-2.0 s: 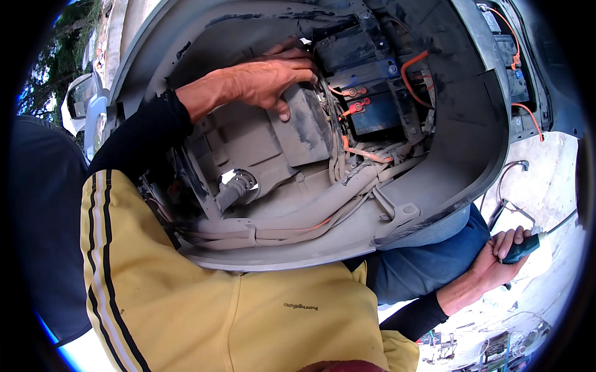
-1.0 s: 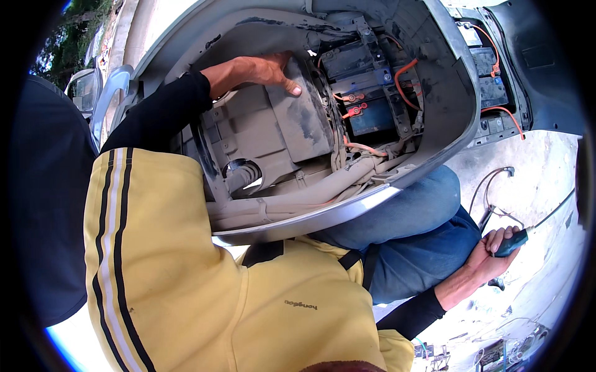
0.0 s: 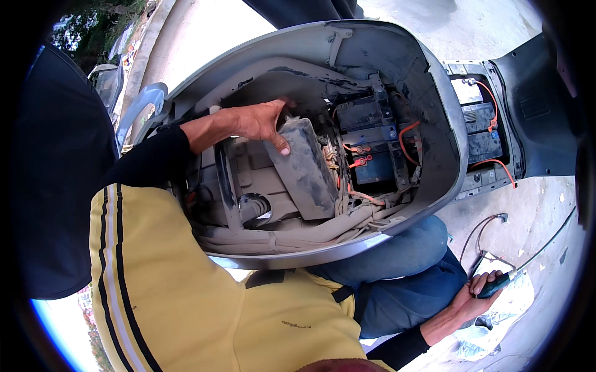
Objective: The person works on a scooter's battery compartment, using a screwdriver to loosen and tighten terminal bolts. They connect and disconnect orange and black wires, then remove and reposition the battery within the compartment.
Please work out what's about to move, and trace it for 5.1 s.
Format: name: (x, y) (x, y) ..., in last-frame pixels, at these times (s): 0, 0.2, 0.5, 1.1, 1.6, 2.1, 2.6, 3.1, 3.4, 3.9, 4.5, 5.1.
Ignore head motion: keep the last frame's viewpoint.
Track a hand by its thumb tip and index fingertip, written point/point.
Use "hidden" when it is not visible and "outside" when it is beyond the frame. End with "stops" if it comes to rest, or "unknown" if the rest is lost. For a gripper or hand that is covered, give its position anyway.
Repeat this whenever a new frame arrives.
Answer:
dusty gray controller box: (304, 170) (307, 172) (307, 170) (306, 162) (308, 155) (311, 158) (314, 158) (315, 165) (316, 163) (315, 152) (313, 142) (312, 143)
long screwdriver with green handle: (509, 277) (509, 275) (508, 270) (508, 274) (507, 272) (510, 268) (512, 271) (513, 270) (512, 265) (512, 265) (505, 263) (504, 262)
left hand: (287, 156)/(292, 115) (287, 165)/(288, 114) (288, 163)/(292, 112) (284, 148)/(294, 111) (295, 128)/(310, 111) (313, 130)/(321, 109) (315, 133)/(329, 105) (316, 186)/(346, 144) (320, 184)/(345, 152) (329, 187)/(350, 169) (303, 192)/(351, 177) (302, 190)/(343, 180)
right hand: (504, 285)/(499, 273) (505, 281)/(501, 269) (505, 277)/(501, 266) (504, 281)/(499, 270) (504, 279)/(499, 269) (506, 275)/(500, 265) (508, 277)/(502, 267) (510, 278)/(503, 267) (511, 275)/(503, 261) (512, 277)/(503, 262) (506, 278)/(498, 265) (505, 276)/(497, 264)

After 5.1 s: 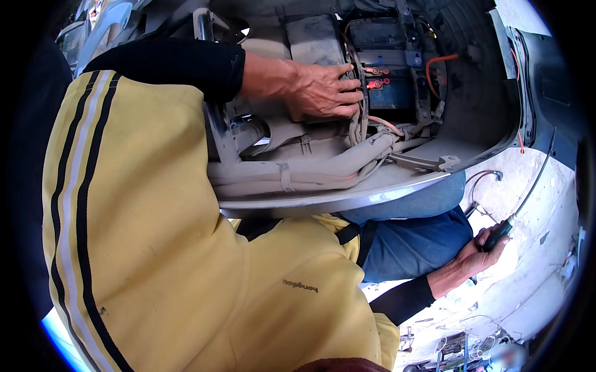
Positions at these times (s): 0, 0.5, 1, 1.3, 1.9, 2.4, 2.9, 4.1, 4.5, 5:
dusty gray controller box: (318, 58) (320, 51) (320, 53) (321, 53) (317, 55) (314, 57) (323, 73) (323, 82) (333, 85) (324, 68)
long screwdriver with green handle: (508, 223) (510, 223) (510, 222) (510, 221) (511, 219) (510, 221) (505, 220) (542, 217) (509, 49) outside
left hand: (303, 112)/(353, 103) (297, 110)/(350, 101) (293, 107)/(349, 105) (289, 101)/(347, 102) (315, 108)/(354, 108) (312, 121)/(360, 105) (309, 79)/(297, 23) (323, 68)/(296, 25) (329, 67)/(306, 37) (351, 63)/(312, 37)
right hand: (509, 239)/(502, 223) (510, 239)/(504, 222) (510, 239)/(504, 222) (510, 238)/(503, 221) (510, 237)/(502, 221) (509, 238)/(503, 222) (504, 236)/(499, 223) (549, 253)/(549, 218) (546, 88)/(548, 66) outside

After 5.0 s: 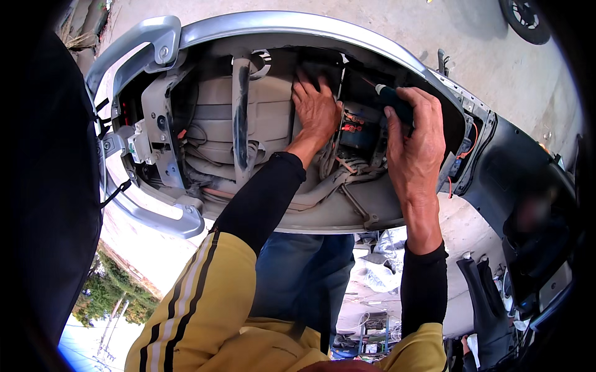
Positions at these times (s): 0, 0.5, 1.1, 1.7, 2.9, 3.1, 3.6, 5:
long screwdriver with green handle: (383, 91) (359, 76) (353, 70) (347, 70) (327, 63) (327, 63) (324, 64) (321, 61)
left hand: (340, 104)/(317, 73) (340, 108)/(320, 74) (332, 100)/(324, 76) (342, 104)/(321, 74) (343, 107)/(317, 71) (349, 112)/(321, 72) (332, 100)/(325, 76) (350, 124)/(326, 76)
right hand: (394, 110)/(403, 91) (370, 92)/(373, 71) (367, 83)/(373, 63) (361, 84)/(362, 64) (332, 74)/(348, 56) stops

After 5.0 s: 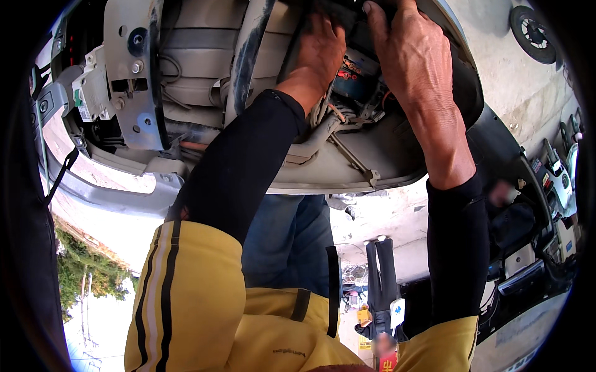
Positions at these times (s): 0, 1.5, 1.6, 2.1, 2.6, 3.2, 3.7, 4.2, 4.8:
dusty gray controller box: (321, 42) (322, 42) (321, 43) (320, 42) (324, 44) (323, 44) (324, 42) (315, 54) (314, 56)
long screwdriver with green handle: (367, 5) (378, 19) (375, 13) (378, 12) (381, 17) (370, 25) (379, 15) (417, 50) (399, 144)
left hand: (347, 71)/(332, 17) (339, 62)/(329, 16) (341, 59)/(330, 14) (334, 47)/(329, 13) (308, 53)/(321, 32) (305, 51)/(320, 29) (307, 49)/(320, 29) (331, 46)/(320, 5) (289, 75)/(308, 60)
right hand: (378, 22)/(397, 12) (390, 25)/(406, 20) (385, 24)/(402, 19) (392, 22)/(409, 25) (387, 22)/(403, 22) (387, 23)/(403, 23) (390, 31)/(404, 25) (424, 62)/(431, 62) (403, 170)/(415, 154)

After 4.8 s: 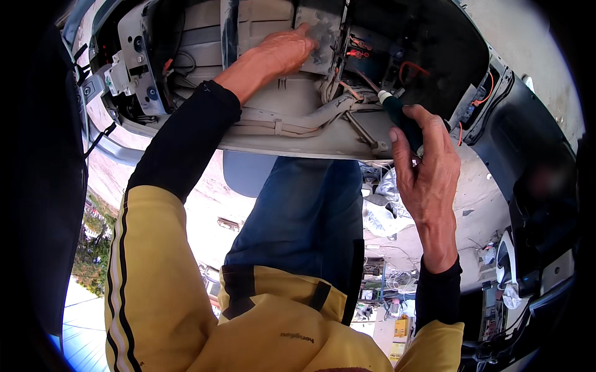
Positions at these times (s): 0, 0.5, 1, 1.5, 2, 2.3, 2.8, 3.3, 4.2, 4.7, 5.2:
dusty gray controller box: (319, 37) (325, 49) (321, 58) hidden hidden hidden hidden hidden (316, 59) stops
long screwdriver with green handle: (386, 98) (328, 104) (341, 108) (348, 109) (343, 104) (335, 111) (334, 99) (327, 99) (313, 99) (311, 96) (299, 99)
left hand: (297, 58)/(315, 43) (306, 61)/(326, 40) (313, 46)/(331, 20) (312, 39)/outside (317, 39)/outside (321, 39)/outside (324, 39)/outside (324, 38)/outside (327, 36)/outside stops
right hand: (397, 129)/(408, 108) (339, 115)/(340, 100) (351, 117)/(354, 103) (358, 121)/(365, 108) (355, 114)/(352, 95) (344, 121)/(338, 100) (354, 113)/(348, 98) (330, 109)/(325, 94) (333, 111)/(316, 97) (320, 107)/(315, 87) (303, 101)/(299, 85)

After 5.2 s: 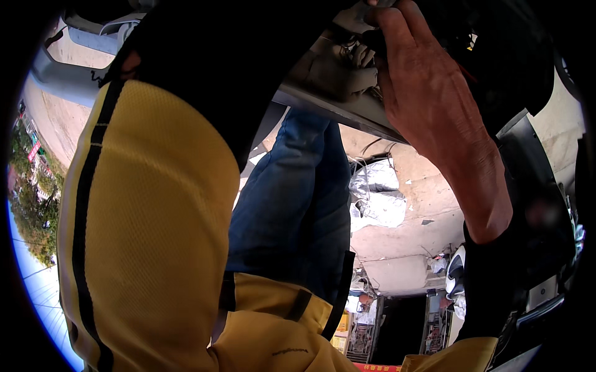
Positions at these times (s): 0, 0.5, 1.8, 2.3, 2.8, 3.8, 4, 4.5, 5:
dusty gray controller box: (354, 19) (362, 15) (376, 2) (372, 2) outside (354, 1) outside outside outside
right hand: (378, 45)/(383, 21) (388, 55)/(390, 31) (360, 53)/(371, 38) (361, 62)/(376, 39) (360, 54)/(370, 36) (315, 50)/(320, 47) (296, 44)/(296, 43) (299, 34)/(308, 27) (366, 72)/(374, 61)

